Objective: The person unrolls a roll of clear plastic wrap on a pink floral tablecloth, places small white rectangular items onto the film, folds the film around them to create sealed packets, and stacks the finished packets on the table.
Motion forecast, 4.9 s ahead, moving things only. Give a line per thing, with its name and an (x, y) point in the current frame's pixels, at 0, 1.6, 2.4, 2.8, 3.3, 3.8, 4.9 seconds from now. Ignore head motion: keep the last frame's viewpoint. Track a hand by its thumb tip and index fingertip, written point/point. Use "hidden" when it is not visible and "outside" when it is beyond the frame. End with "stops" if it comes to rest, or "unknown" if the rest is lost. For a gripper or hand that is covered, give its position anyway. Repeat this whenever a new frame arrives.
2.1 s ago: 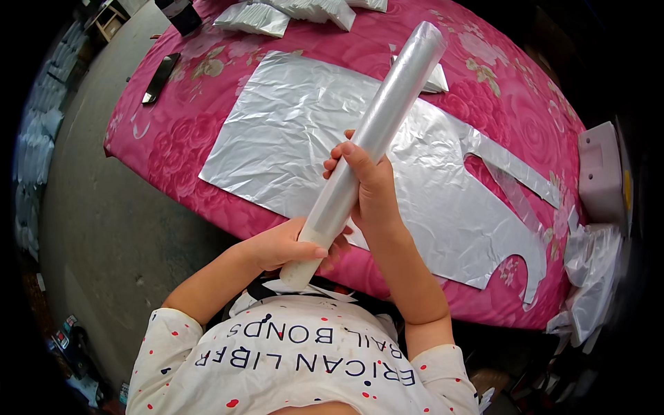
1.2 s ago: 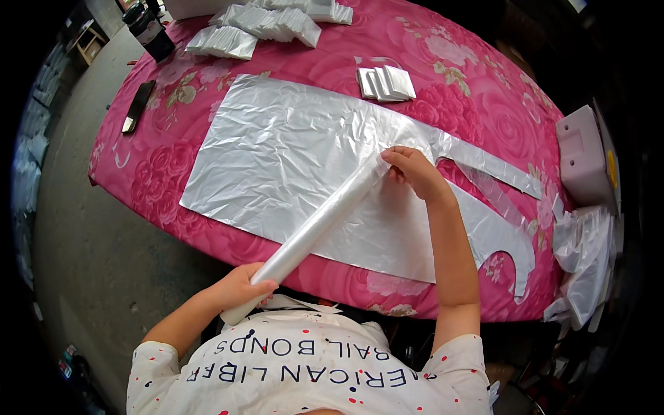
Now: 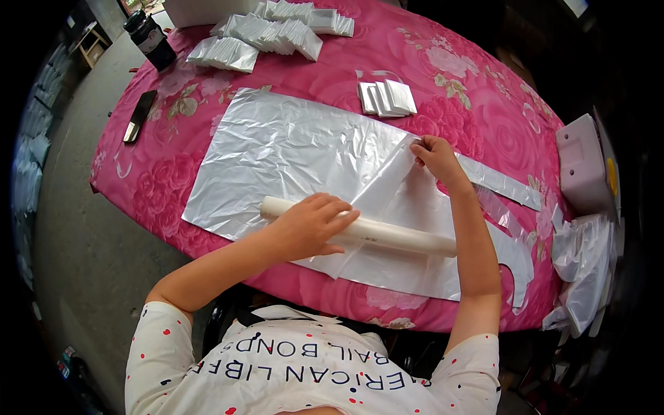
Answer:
white plastic tube: (359, 229) (376, 194) (384, 161) stops
translucent white plastic apron: (371, 199) (358, 223) (361, 232) (362, 234) (368, 201) (368, 203) (357, 210)
left hand: (348, 242)/(357, 217) (346, 312)/(368, 269) (332, 285)/(354, 272) (344, 262)/(358, 229) (365, 259)/(365, 211) (352, 230)/(365, 204) (342, 217)/(333, 183)
right hand: (412, 146)/(413, 152) (386, 207)/(387, 183) (377, 259)/(360, 241) (375, 250)/(369, 236) (373, 219)/(377, 223) (381, 217)/(371, 196) (371, 212)/(375, 226)

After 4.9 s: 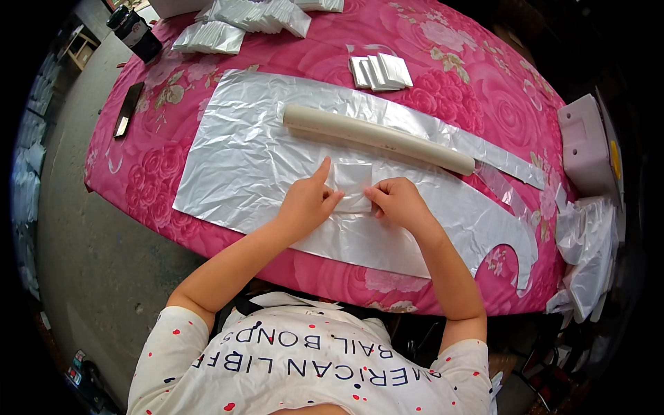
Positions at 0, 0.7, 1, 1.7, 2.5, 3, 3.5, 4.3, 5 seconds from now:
white plastic tube: (381, 137) (381, 137) (381, 137) (381, 137) (381, 137) (398, 200) (408, 213) stops
translucent white plastic apron: (354, 188) (360, 196) (351, 196) (264, 283) (405, 76) (417, 79) stops
translucent white plastic apron: (344, 176) (344, 176) (344, 176) (344, 176) (344, 176) (344, 176) (370, 178) (373, 182) (332, 173)
left hand: (338, 196)/(327, 161) (369, 218)/(355, 161) (363, 219)/(346, 161) (266, 291)/(269, 287) (284, 265)/(278, 227) (368, 260)/(378, 216) (402, 262)/(421, 220) (425, 255)/(425, 219) (237, 156)/(247, 139)
right hand: (368, 190)/(373, 205) (368, 189)/(374, 203) (362, 200)/(373, 180) (261, 290)/(253, 265) (409, 93)/(419, 85) (408, 253)/(419, 227) (510, 246)/(517, 235) (449, 252)/(454, 247) (375, 294)/(398, 295)

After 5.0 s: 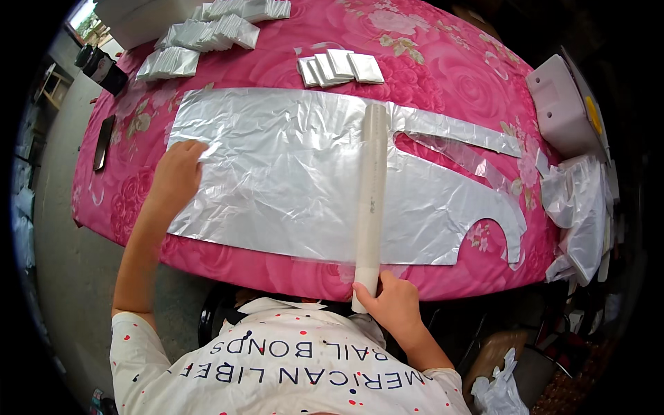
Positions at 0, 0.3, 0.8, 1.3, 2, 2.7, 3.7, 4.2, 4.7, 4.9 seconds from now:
white plastic tube: (370, 205) (373, 205) (370, 205) (372, 208) (372, 208) (372, 208) (354, 201) (271, 204) (216, 187) (191, 179)
translucent white plastic apron: (296, 174) (296, 174) (296, 174) (305, 172) (283, 172) (278, 183) (256, 177) (228, 174) (218, 171) (204, 161)
left hand: (201, 172)/(207, 155) (351, 226)/(365, 198) (355, 219)/(357, 185) (355, 220)/(359, 187) (298, 171)/(271, 129) (238, 166)/(237, 138) (252, 202)/(245, 154) (204, 199)/(196, 163) (179, 263)/(172, 240) (197, 264)/(169, 237)
right hand: (354, 287)/(380, 286) (356, 285)/(375, 285) (366, 204)/(378, 226) (456, 118)/(449, 109) (292, 199)/(277, 124) (520, 201)/(508, 191) (341, 255)/(341, 203) (240, 308)/(211, 262) (204, 199)/(192, 173) (170, 185)/(165, 156)

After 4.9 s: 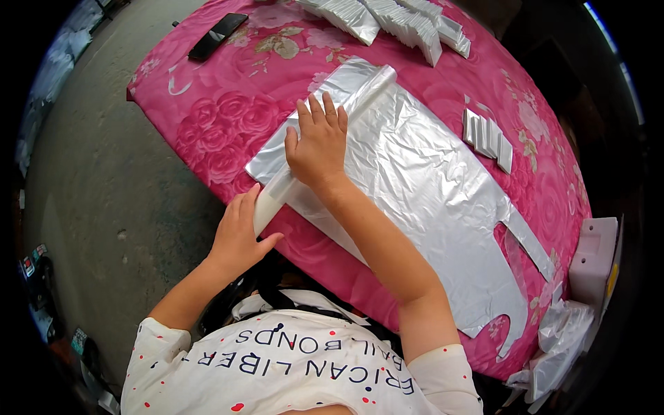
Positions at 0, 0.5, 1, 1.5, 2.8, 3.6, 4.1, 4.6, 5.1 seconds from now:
white plastic tube: (320, 145) (363, 166) (417, 191) (413, 190) (364, 237) (335, 259) (300, 282) (388, 246) (411, 229)
translucent white plastic apron: (332, 132) (381, 141) (447, 171) (440, 170) (395, 223) (368, 247) (455, 240) (421, 229) (437, 224)
left hand: (274, 231)/(259, 187) (290, 273)/(330, 251) (356, 278)/(368, 268) (369, 275)/(369, 252) (332, 270)/(325, 278) (303, 299)/(304, 290) (258, 308)/(266, 294) (368, 250)/(386, 230) (370, 309)/(402, 268)
right hand: (291, 134)/(304, 102) (375, 138)/(360, 108) (428, 184)/(418, 141) (415, 200)/(407, 163) (422, 208)/(413, 191) (435, 215)/(435, 219) (517, 227)/(514, 230) (485, 195)/(482, 199) (490, 190)/(490, 187)

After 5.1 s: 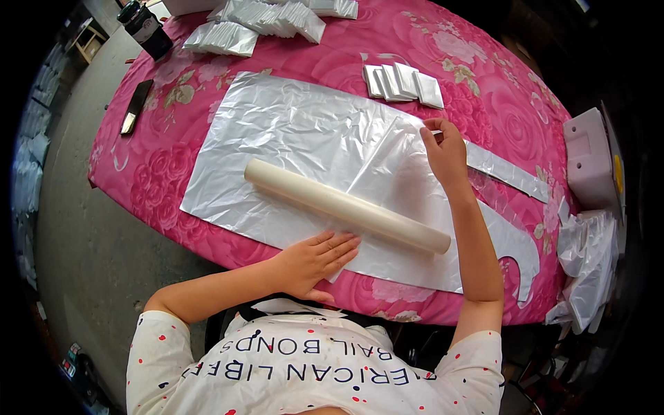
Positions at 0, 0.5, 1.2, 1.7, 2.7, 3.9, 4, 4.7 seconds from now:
white plastic tube: (348, 207) (424, 170) (373, 156) (384, 144) stops
translucent white plastic apron: (371, 192) (360, 201) (364, 202) (357, 211) (364, 182) (365, 208) (362, 212) (363, 191)
left hand: (336, 300)/(354, 249) (344, 306)/(362, 259) (344, 308)/(366, 267) (322, 274)/(342, 262) (343, 209)/(343, 176) (341, 236)/(361, 216) (338, 241)/(360, 223) (347, 191)/(338, 158)
right hand: (420, 134)/(422, 131) (436, 204)/(441, 177) (407, 174)/(400, 150) (380, 238)/(360, 219) (373, 205)/(374, 206) (380, 220)/(369, 208) (377, 227)/(367, 215) (379, 195)/(380, 208)

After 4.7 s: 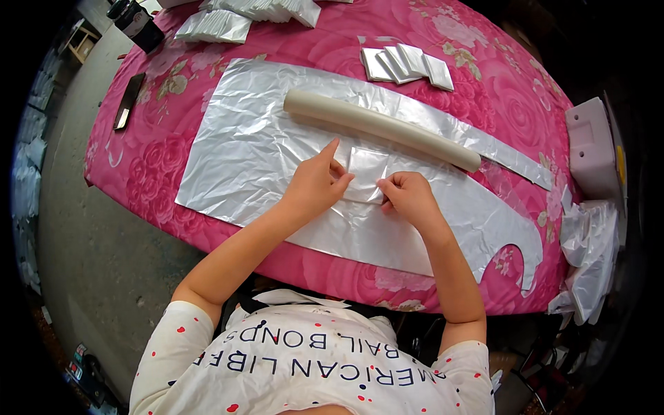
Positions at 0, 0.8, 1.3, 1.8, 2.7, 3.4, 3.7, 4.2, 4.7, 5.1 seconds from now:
translucent white plastic apron: (364, 176) (362, 196) (350, 169) (253, 276) (422, 77) hidden hidden hidden hidden hidden
small stack of folded white plastic packets: (394, 62) (394, 62) (394, 62) (394, 62) (401, 68) (405, 131) (391, 175) (379, 173) (390, 155) outside
left hand: (348, 176)/(338, 143) (379, 219)/(369, 160) (275, 284)/(287, 283) (261, 285)/(262, 284) (383, 52)/(381, 61) (394, 153)/(389, 110) (397, 210)/(382, 139) (386, 197)/(367, 134) (382, 196)/(366, 139) (311, 167)/(295, 125)
right hand: (380, 181)/(382, 194) (392, 206)/(401, 205) (319, 185)/(328, 147) (259, 274)/(242, 253) (422, 69)/(436, 72) (401, 148)/(413, 107) (418, 189)/(402, 144) (391, 200)/(390, 155) (392, 174)/(391, 157) outside

